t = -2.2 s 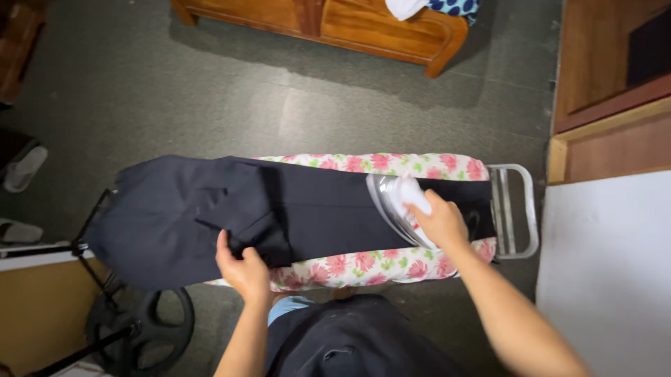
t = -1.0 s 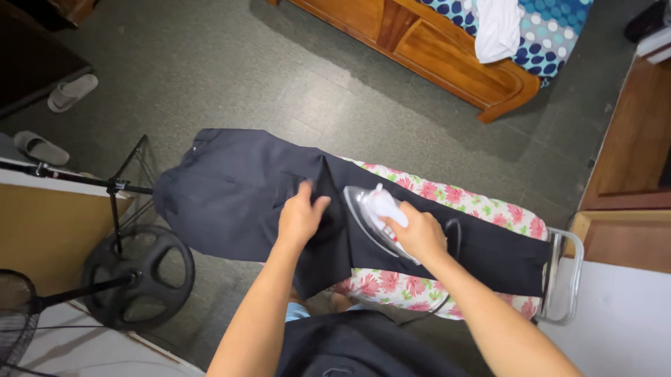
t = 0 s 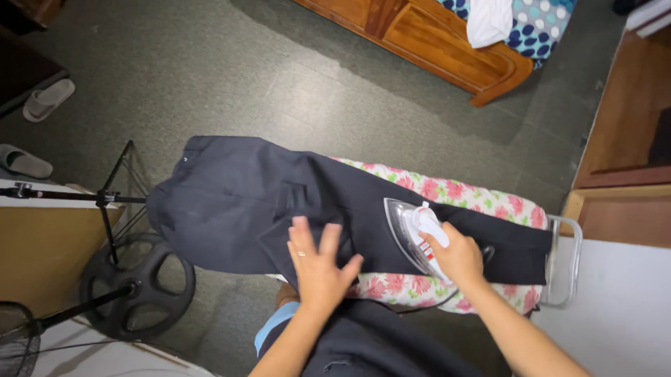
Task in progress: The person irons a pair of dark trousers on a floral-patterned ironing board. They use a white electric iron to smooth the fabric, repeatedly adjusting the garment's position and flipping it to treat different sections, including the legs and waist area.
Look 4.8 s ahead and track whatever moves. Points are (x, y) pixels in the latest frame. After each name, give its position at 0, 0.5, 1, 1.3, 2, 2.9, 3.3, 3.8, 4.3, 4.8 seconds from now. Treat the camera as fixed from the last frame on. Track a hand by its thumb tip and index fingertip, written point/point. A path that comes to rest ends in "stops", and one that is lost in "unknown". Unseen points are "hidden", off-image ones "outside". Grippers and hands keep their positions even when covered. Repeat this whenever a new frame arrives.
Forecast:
white electric iron: (419, 237) (391, 253) (395, 259) (394, 264) (477, 269) (571, 278) (612, 280) (631, 283) (631, 283) (602, 273)
dark trousers: (330, 217) (330, 217) (330, 217) (338, 211) (335, 216) (329, 213) (354, 220) (357, 222) (385, 240) (382, 243)
left hand: (355, 256)/(333, 225) (341, 260)/(322, 218) (332, 265)/(304, 240) (249, 240)/(250, 236) (247, 231)/(241, 233) (273, 234)/(246, 229) (311, 235)/(274, 194) (316, 212)/(283, 194) (257, 238)/(249, 237) (336, 215)/(325, 183)
right hand: (419, 236)/(430, 232) (360, 256)/(367, 238) (365, 260)/(372, 244) (373, 265)/(377, 249) (452, 259)/(467, 267) (538, 262)/(548, 272) (585, 263)/(593, 275) (480, 220)/(509, 211) (504, 249)/(514, 244) (589, 245)/(583, 253)

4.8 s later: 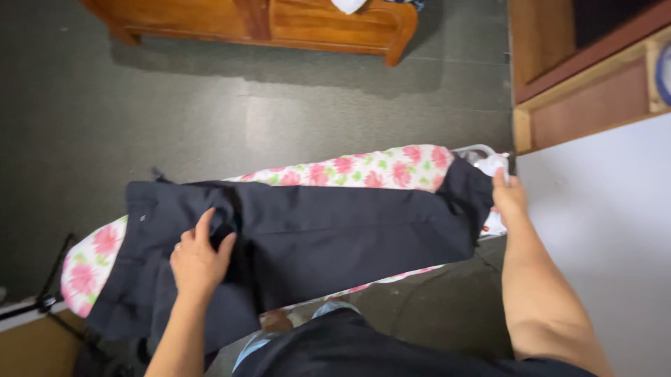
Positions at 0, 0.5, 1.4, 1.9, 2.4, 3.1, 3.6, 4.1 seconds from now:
white electric iron: (494, 194) (540, 232) (138, 255) (262, 271) (330, 260) (529, 232) (529, 223) (534, 196)
dark trousers: (288, 246) (287, 243) (253, 245) (253, 245) (278, 240) (327, 211) (278, 216) (279, 225)
left hand: (231, 238)/(208, 213) (220, 237)/(212, 239) (218, 244)/(211, 240) (219, 240)/(211, 238) (205, 268)/(172, 248) (195, 215)/(139, 227) (98, 252)/(76, 258) (324, 230)/(327, 181)
right hand: (502, 166)/(505, 174) (543, 208)/(560, 213) (263, 227)/(278, 214) (342, 264)/(344, 242) (359, 262)/(370, 245) (532, 219)/(542, 229) (528, 210)/(537, 216) (524, 183)/(535, 189)

